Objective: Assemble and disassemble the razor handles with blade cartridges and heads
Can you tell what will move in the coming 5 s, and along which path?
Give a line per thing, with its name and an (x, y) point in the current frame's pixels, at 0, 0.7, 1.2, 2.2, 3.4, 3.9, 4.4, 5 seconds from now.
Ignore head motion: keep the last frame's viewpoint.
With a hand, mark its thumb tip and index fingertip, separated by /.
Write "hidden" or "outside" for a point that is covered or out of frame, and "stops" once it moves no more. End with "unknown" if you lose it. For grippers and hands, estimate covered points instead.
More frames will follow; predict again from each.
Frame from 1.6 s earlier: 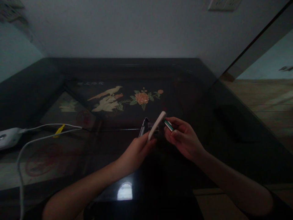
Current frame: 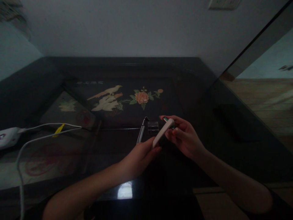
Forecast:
white toothbrush: (158, 137) (157, 134) (155, 133) (157, 134) (154, 130) (153, 130) (154, 129) (159, 137)
green-edged blade cartridge: (167, 121) (171, 126) (170, 126) (171, 126) (169, 125) (168, 125) (169, 125) (166, 121)
left hand: (161, 148)/(161, 152) (159, 145)/(160, 149) (159, 144)/(160, 148) (159, 145)/(161, 148) (157, 142)/(159, 146) (156, 141)/(158, 145) (156, 141)/(158, 145) (160, 148)/(161, 152)

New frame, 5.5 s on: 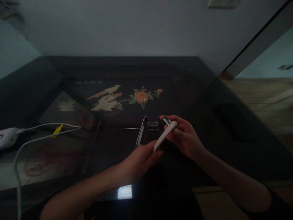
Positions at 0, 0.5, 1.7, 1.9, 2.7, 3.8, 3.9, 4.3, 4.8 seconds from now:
white toothbrush: (160, 141) (141, 122) (134, 136) (131, 137) (135, 117) stops
green-edged blade cartridge: (167, 122) (174, 121) (169, 123) (169, 123) (156, 135) (155, 135) (155, 135) stops
clear plastic cartridge case: (152, 126) (152, 126) (152, 126) (152, 126) (152, 126) (152, 126) (152, 126) (152, 127) (155, 132)
left hand: (162, 152)/(159, 159) (149, 127)/(151, 131) (136, 125)/(137, 120) (135, 122)/(136, 120) (150, 135)/(152, 131) (151, 138)/(152, 135) (151, 137)/(152, 134) (150, 133)/(150, 120) (152, 140)/(152, 127)
right hand: (170, 131)/(163, 119) (173, 124)/(160, 119) (166, 125)/(156, 121) (167, 125)/(156, 121) (161, 136)/(151, 137) (154, 136)/(157, 137) (154, 135)/(157, 136) (158, 123)/(159, 126) (157, 126)/(157, 128)

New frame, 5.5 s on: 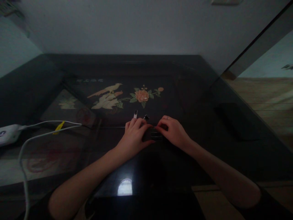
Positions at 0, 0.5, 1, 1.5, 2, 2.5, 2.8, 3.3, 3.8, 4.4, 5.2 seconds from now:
clear plastic cartridge case: (155, 132) (154, 131) (154, 132) (154, 131) (156, 132) (156, 131) (156, 131) (156, 131) (157, 128) stops
left hand: (152, 141)/(152, 128) (150, 139)/(150, 126) (151, 133)/(152, 130) (151, 133)/(152, 130) (151, 133)/(151, 131) (152, 132)/(152, 130) (153, 133)/(151, 131) (152, 131)/(151, 132) (146, 125)/(146, 125) (151, 129)/(150, 130) (154, 136)/(156, 123)
right hand: (156, 127)/(158, 130) (156, 140)/(155, 126) (155, 140)/(156, 128) (155, 139)/(155, 128) (154, 140)/(156, 128) (154, 139)/(156, 128) (153, 139)/(155, 128) (154, 140)/(156, 128) (160, 134)/(158, 122) (156, 132)/(156, 130) (160, 128)/(162, 128)

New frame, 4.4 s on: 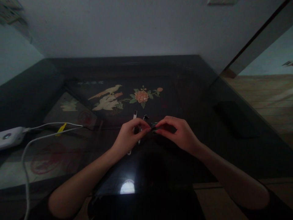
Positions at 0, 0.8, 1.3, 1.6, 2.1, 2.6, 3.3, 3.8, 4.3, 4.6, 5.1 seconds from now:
silver and black razor handle: (141, 130) (141, 130) (141, 130) (141, 130) (141, 130) (141, 130) (141, 130) (136, 135) (139, 131) (152, 119) (163, 116)
dark green blade cartridge: (153, 128) (156, 129) (156, 140) (156, 141) (155, 140) (151, 131) (140, 114) (130, 106) (129, 105) (135, 109) (147, 121)
left hand: (150, 129)/(149, 129) (152, 135)/(154, 122) (157, 152)/(162, 128) (157, 152)/(162, 133) (157, 151)/(161, 130) (154, 141)/(155, 123) (142, 118)/(143, 110) (133, 110)/(132, 101) (133, 110)/(132, 100) (138, 115)/(137, 103) (150, 127)/(149, 116)
right hand: (155, 131)/(155, 129) (158, 127)/(160, 127) (158, 135)/(160, 135) (157, 136)/(159, 136) (157, 137)/(158, 136) (155, 132)/(155, 134) (148, 135)/(144, 132) (138, 126)/(140, 119) (140, 120)/(139, 117) (159, 117)/(157, 117) (162, 122)/(163, 118)

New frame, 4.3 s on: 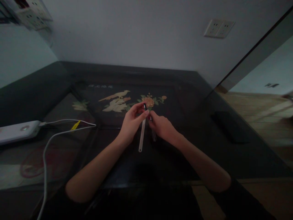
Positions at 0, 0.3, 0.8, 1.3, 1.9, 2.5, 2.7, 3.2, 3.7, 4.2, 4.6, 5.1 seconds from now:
silver and black razor handle: (153, 130) (170, 117) (180, 114) (177, 115) (175, 118) stops
dark green blade cartridge: (145, 107) (149, 111) (158, 122) (158, 121) (161, 124) (163, 127) stops
left hand: (149, 111)/(147, 103) (153, 116)/(151, 106) (162, 127)/(160, 118) (161, 126)/(159, 116) (162, 131)/(162, 117) (165, 134)/(164, 118) stops
right hand: (150, 121)/(149, 119) (170, 119)/(168, 118) (172, 123)/(173, 120) (172, 122)/(168, 121) (171, 125)/(167, 124) (170, 127)/(165, 127) (170, 128)/(165, 127) (171, 128)/(165, 126) (170, 129)/(163, 126) (170, 130)/(164, 127) stops

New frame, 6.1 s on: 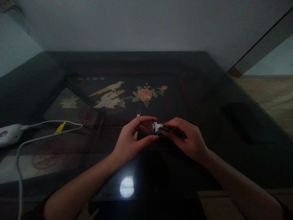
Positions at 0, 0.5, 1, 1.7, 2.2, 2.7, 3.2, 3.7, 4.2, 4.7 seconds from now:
silver and black razor handle: (171, 130) (170, 129) (167, 138) (153, 146) (152, 143) (153, 142) (154, 143) (151, 139) stops
dark green blade cartridge: (153, 128) (154, 128) (153, 125) (150, 125) (150, 124) (150, 124) (151, 124) (148, 121) (150, 123) (150, 123)
left hand: (157, 135)/(156, 119) (158, 135)/(155, 121) (153, 130)/(155, 121) (150, 127)/(151, 124) (149, 126)/(150, 124) (149, 126)/(151, 123) (151, 126)/(152, 123) (146, 122)/(148, 120) (146, 124)/(149, 121) (145, 121)/(148, 117)
right hand: (164, 133)/(162, 129) (165, 131)/(162, 127) (161, 134)/(157, 129) (153, 143)/(151, 143) (164, 129)/(162, 123) (164, 136)/(161, 122) (164, 135)/(163, 124) (164, 133)/(164, 124) (163, 132)/(163, 121) (162, 133)/(162, 120)

